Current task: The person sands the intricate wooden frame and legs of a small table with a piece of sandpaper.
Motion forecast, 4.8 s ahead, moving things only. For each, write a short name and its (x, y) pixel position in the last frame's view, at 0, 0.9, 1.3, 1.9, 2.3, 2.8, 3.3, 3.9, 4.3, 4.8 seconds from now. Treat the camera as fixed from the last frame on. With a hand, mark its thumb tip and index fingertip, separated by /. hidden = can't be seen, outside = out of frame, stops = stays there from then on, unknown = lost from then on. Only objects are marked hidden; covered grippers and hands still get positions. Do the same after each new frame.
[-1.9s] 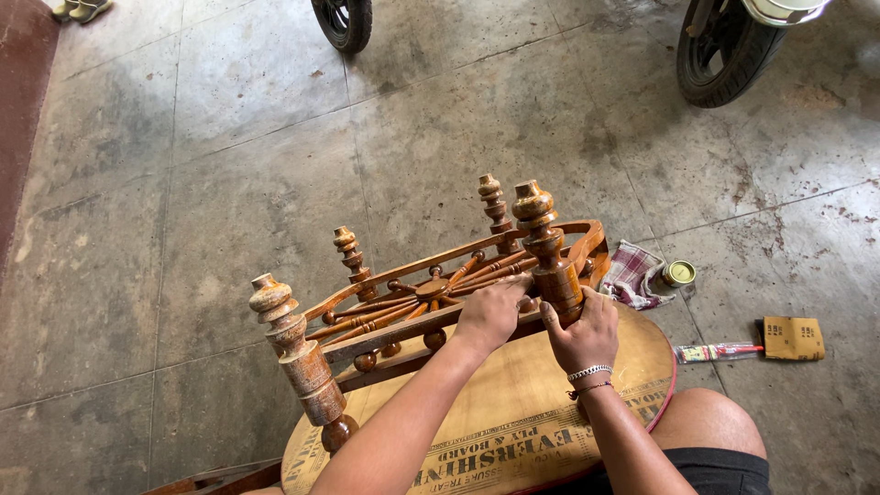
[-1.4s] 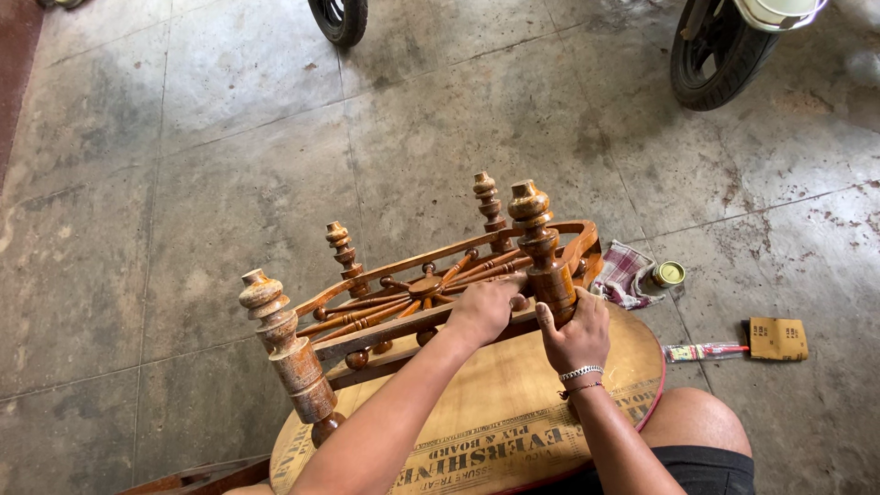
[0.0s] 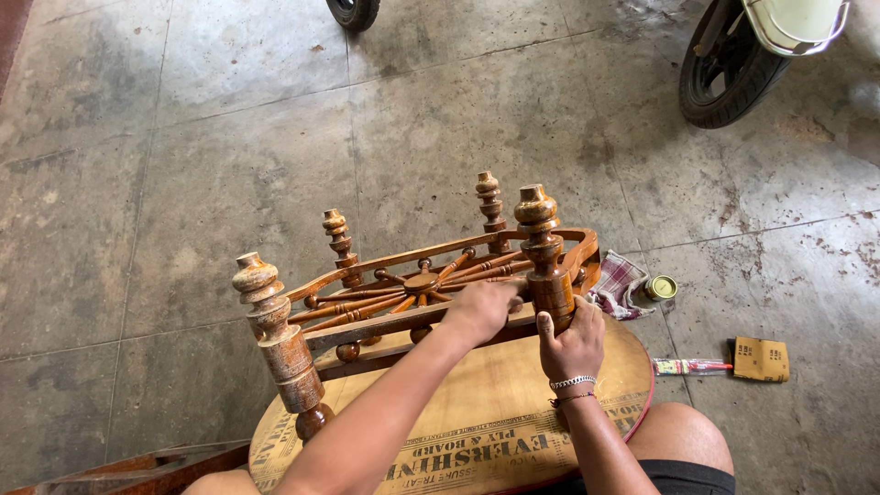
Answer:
left hand: (507, 300)/(512, 303) (522, 302)/(516, 305) (421, 306)/(426, 316) (350, 330)/(342, 334) (350, 327)/(342, 339) (354, 326)/(345, 344) (357, 323)/(350, 342) (485, 306)/(480, 315) (515, 301)/(509, 303) (357, 328)/(348, 332)
right hand: (539, 310)/(575, 297) (537, 311)/(575, 298) (539, 313)/(572, 301) (543, 315)/(575, 307) (546, 314)/(578, 304) (543, 314)/(576, 303) (546, 316)/(580, 305) (553, 318)/(582, 304) stops

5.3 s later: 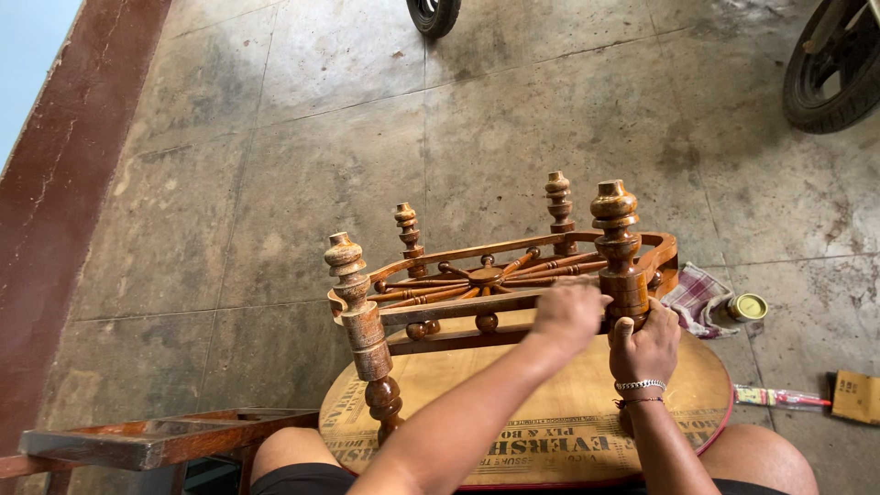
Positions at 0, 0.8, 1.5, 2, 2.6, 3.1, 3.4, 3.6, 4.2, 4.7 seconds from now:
small oval wooden table with turned legs: (502, 337) (493, 344) (479, 348) (479, 341) (477, 340) (482, 340) stops
small folded piece of sandpaper: hidden (403, 320) (425, 318) (392, 319) (394, 315) (391, 322) (390, 315) (396, 289) (399, 321) (392, 318)
left hand: (607, 296)/(585, 303) (417, 328)/(422, 311) (363, 359)/(352, 350) (372, 345)/(381, 361) (371, 345)/(379, 360) (371, 346)/(379, 361) (370, 347)/(378, 359) (373, 348)/(378, 359) (370, 348)/(379, 360) (366, 348)/(377, 361)
right hand: (621, 313)/(649, 300) (617, 330)/(653, 317) (422, 322)/(435, 307) (389, 320)/(401, 315) (390, 312)/(405, 316) (387, 321)/(398, 318) (390, 311)/(401, 310) (395, 291)/(407, 299) (393, 322)/(410, 315) (397, 326)/(398, 320)

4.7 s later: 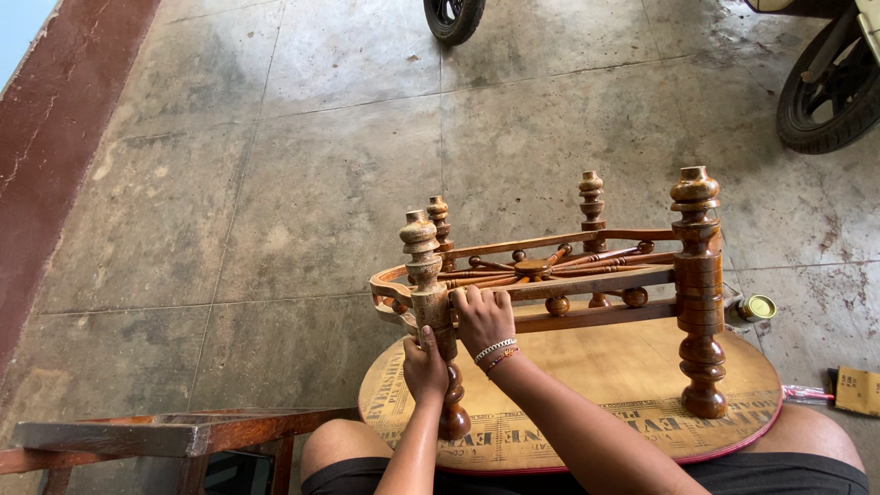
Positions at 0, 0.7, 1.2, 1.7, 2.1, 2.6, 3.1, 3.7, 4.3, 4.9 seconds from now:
small folded piece of sandpaper: (457, 298) (496, 292) (457, 298) (473, 298) (487, 298) (488, 300) (462, 300) (455, 303) (455, 304) (479, 305)
right hand: (461, 306)/(462, 300) (497, 291)/(504, 284) (463, 297)/(465, 293) (480, 289)/(478, 288) (497, 294)/(497, 292) (497, 293)/(499, 293) (469, 299)/(474, 298) (457, 304)/(461, 301) (461, 303)/(459, 300) (480, 301)/(480, 303)

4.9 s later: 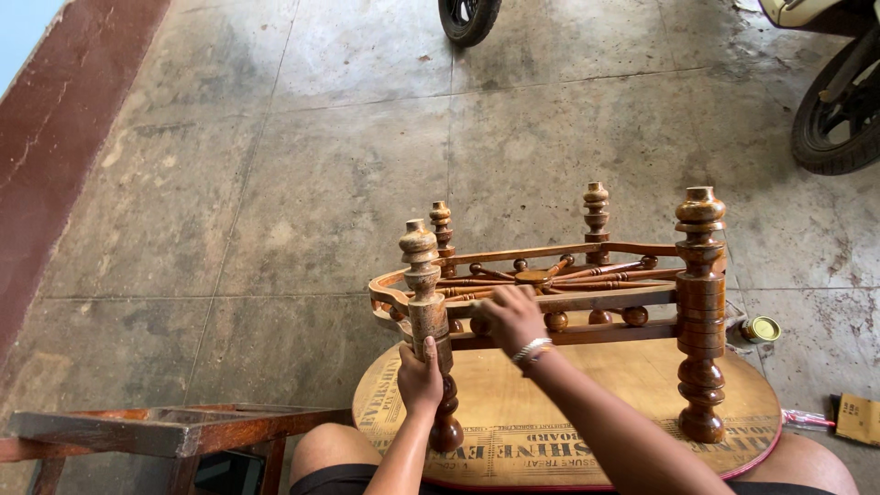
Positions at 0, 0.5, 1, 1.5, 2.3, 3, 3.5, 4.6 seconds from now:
small folded piece of sandpaper: (480, 311) (527, 309) (466, 317) (456, 308) (482, 306) (519, 299) (495, 305) (543, 304)
right hand: (481, 307)/(481, 309) (535, 310)/(542, 312) (477, 312)/(471, 310) (471, 307)/(464, 309) (481, 303)/(484, 305) (528, 293)/(530, 299) (507, 305)/(505, 305) (553, 301)/(554, 307)

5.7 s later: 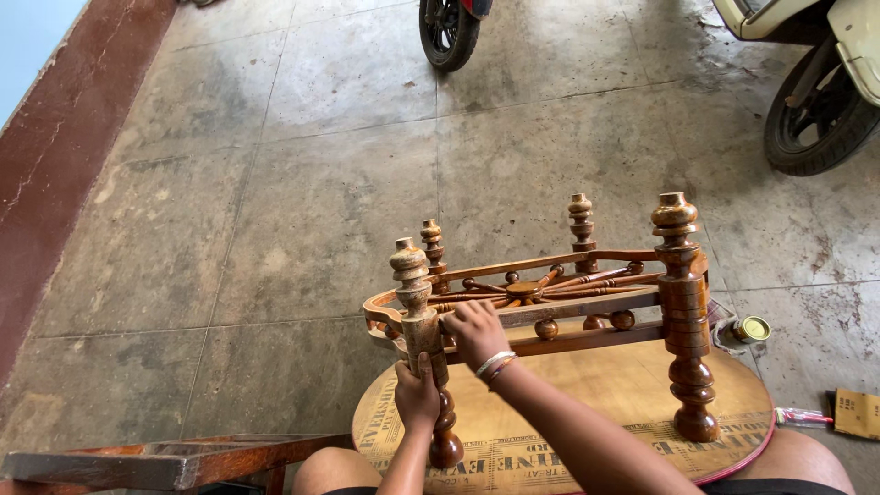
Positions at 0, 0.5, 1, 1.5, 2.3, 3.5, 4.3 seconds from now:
small folded piece of sandpaper: (447, 323) (542, 312) (449, 328) (548, 308) (564, 308) (563, 311) (522, 312)
left hand: (425, 353)/(419, 368) (424, 355)/(416, 368) (421, 355)/(415, 369) (425, 355)/(416, 367) (432, 351)/(410, 360) (420, 303)/(414, 317) (422, 299)/(413, 314)
right hand: (455, 324)/(450, 321) (555, 315)/(551, 314) (461, 333)/(458, 329) (548, 309)/(551, 312) (564, 309)/(573, 315) (567, 312)/(564, 314) (528, 314)/(531, 312)

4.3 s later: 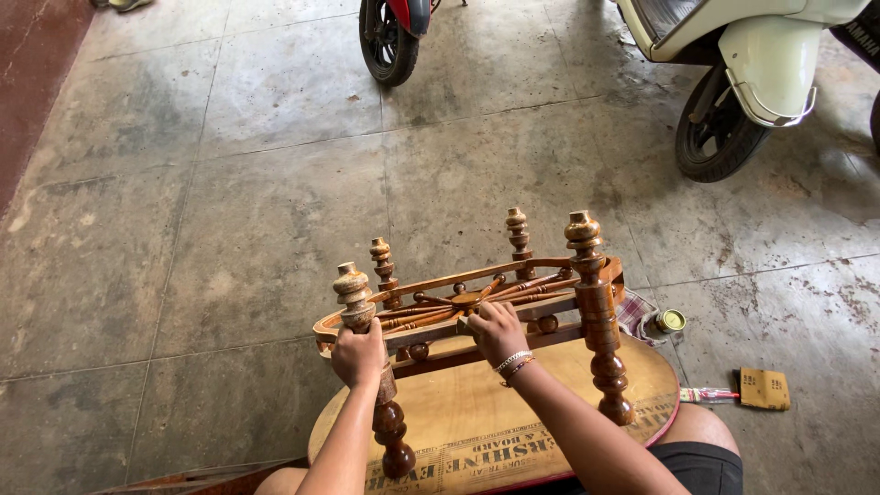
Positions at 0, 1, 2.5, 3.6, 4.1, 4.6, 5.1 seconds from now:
small folded piece of sandpaper: (466, 325) (524, 317) (503, 324) (508, 324) (403, 343) (483, 325) (413, 330)
right hand: (472, 326)/(474, 324) (526, 322)/(530, 318) (502, 329)/(503, 328) (516, 324)/(519, 325) (406, 354)/(404, 346) (491, 326)/(484, 322) (417, 332)/(413, 328)

